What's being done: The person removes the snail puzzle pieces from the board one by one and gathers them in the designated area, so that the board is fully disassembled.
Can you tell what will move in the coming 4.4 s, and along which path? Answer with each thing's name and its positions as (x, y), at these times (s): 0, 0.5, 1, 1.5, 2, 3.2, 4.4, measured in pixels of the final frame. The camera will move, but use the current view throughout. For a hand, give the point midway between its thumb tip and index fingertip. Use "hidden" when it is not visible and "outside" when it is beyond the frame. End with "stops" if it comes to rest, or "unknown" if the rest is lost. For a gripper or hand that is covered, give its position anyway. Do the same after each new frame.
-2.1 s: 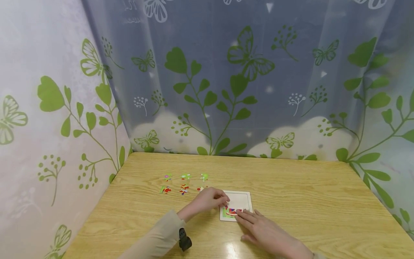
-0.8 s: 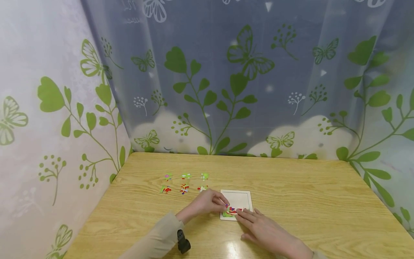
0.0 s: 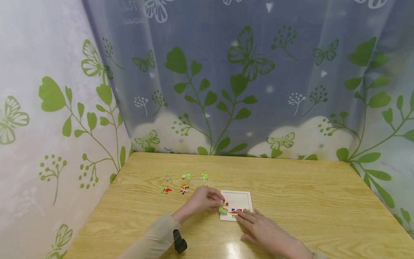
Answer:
green corner puzzle piece with purple tab: (223, 209) (215, 206) (208, 204) (201, 204) (192, 205) (163, 200) (160, 204)
left hand: (223, 199) (216, 197) (209, 195) (202, 195) (194, 195) (167, 190) (164, 197)

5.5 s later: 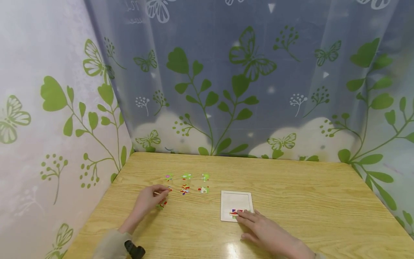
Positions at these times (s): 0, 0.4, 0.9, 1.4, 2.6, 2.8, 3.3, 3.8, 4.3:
left hand: (171, 188) (183, 187) (198, 188) (214, 191) (231, 201) (232, 201) (233, 202) (234, 202) (233, 206)

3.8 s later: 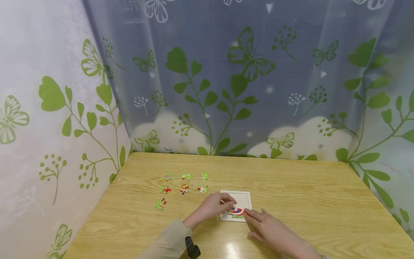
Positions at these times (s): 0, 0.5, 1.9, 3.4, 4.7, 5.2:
red, white and purple striped puzzle piece: (236, 212) (237, 212) (237, 213) (225, 205) (189, 192) (180, 191)
left hand: (233, 201) (233, 205) (234, 204) (221, 197) (188, 186) (178, 184)

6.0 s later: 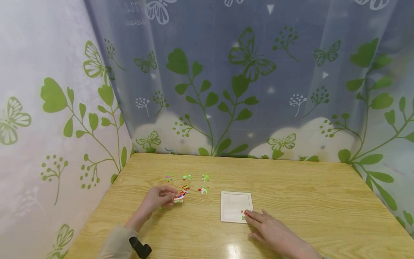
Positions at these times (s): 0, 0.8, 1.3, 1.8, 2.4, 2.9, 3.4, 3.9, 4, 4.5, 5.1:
left hand: (178, 190) (181, 196) (182, 197) (182, 198) (182, 198) (187, 187) (198, 183) (213, 185) (216, 186) (232, 192) (243, 200)

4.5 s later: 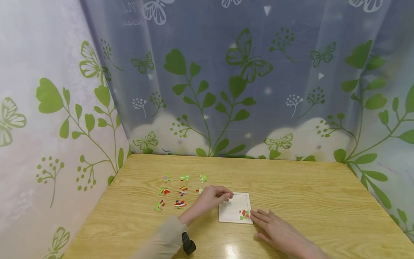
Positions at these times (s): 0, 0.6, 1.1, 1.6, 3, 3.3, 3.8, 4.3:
green corner puzzle piece with red spots: (245, 214) (245, 214) (245, 214) (245, 214) (239, 211) (234, 210) (224, 205) (211, 201)
left hand: (230, 192) (241, 200) (243, 200) (244, 203) (237, 202) (232, 201) (222, 197) (210, 193)

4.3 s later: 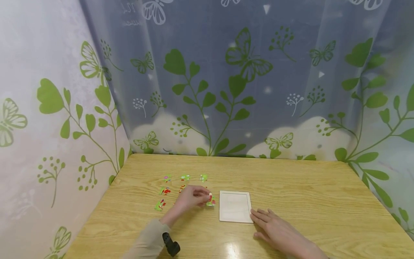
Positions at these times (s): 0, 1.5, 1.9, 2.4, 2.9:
green corner puzzle piece with red spots: (211, 201) (203, 202) stops

